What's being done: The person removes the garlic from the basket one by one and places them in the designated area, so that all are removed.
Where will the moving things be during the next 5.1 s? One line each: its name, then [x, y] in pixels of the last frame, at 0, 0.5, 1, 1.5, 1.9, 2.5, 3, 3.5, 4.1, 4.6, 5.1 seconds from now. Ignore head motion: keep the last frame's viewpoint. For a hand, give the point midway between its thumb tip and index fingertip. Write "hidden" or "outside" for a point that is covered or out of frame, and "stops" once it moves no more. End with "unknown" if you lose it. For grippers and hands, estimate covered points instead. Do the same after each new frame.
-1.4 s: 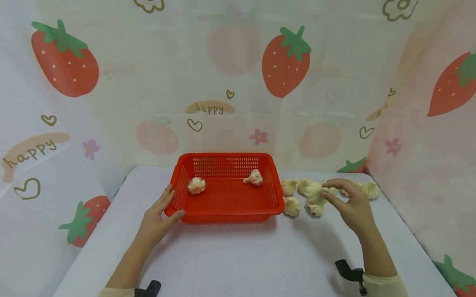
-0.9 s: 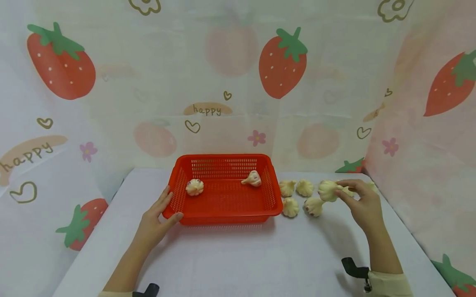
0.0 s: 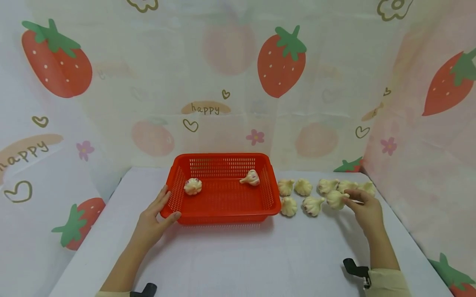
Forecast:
right hand: [334, 191] [331, 193] [331, 194] [331, 194] [336, 189] [324, 183] [307, 185] [289, 176] [243, 149] [216, 151] [200, 162]

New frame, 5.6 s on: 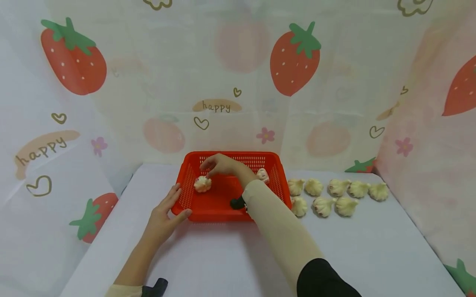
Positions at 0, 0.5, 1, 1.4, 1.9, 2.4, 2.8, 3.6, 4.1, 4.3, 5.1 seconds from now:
white garlic bulb: [202, 184] [201, 184] [200, 187] [204, 187] [211, 193] [215, 194] [216, 193] [216, 185] [213, 180] [216, 176] [232, 173]
right hand: [204, 171] [202, 176] [201, 179] [205, 180] [201, 182] [204, 191] [206, 190] [205, 181] [204, 175] [207, 170] [228, 166]

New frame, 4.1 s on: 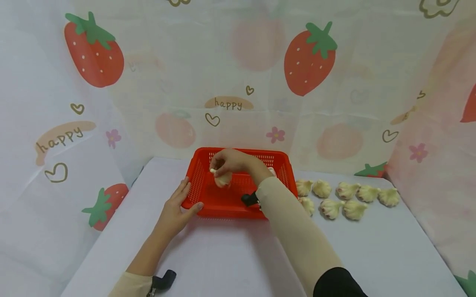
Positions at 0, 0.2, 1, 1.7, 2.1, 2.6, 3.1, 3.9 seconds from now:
white garlic bulb: [222, 177] [225, 173] [242, 170] [264, 171] [280, 176] [298, 184] [318, 190] [347, 198]
right hand: [213, 171] [216, 167] [237, 164] [259, 162] [277, 167] [296, 173] [317, 181] [344, 189]

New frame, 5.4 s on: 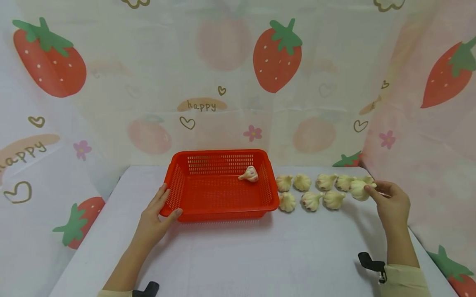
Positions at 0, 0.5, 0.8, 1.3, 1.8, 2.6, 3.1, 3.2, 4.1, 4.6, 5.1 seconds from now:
white garlic bulb: [361, 190] [357, 195] [354, 197] stops
right hand: [357, 182] [353, 186] [351, 188] [348, 189] [348, 188] [352, 186] [354, 185] [356, 185] [334, 175] [310, 161] [286, 145]

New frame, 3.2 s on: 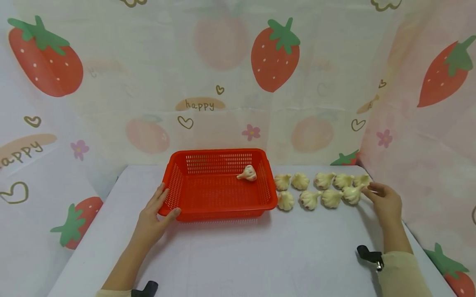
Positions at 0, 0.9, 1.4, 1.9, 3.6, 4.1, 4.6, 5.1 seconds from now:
right hand: [354, 183] [332, 173] [308, 160] [284, 144] unknown

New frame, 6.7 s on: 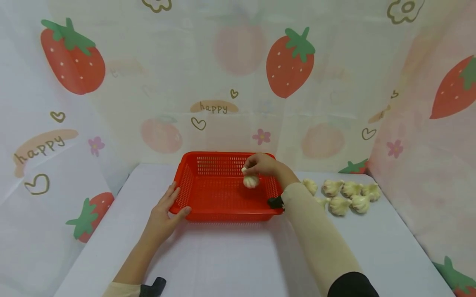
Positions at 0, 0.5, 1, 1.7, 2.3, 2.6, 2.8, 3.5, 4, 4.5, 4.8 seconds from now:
white garlic bulb with long stem: [251, 179] [252, 173] [255, 175] [267, 187] [286, 200] [297, 205] [303, 207] [318, 204] [337, 198] [354, 196] [362, 197]
right hand: [241, 171] [245, 163] [250, 164] [265, 176] [283, 188] [294, 193] [299, 195] [316, 190] [333, 186] [349, 185] [360, 186]

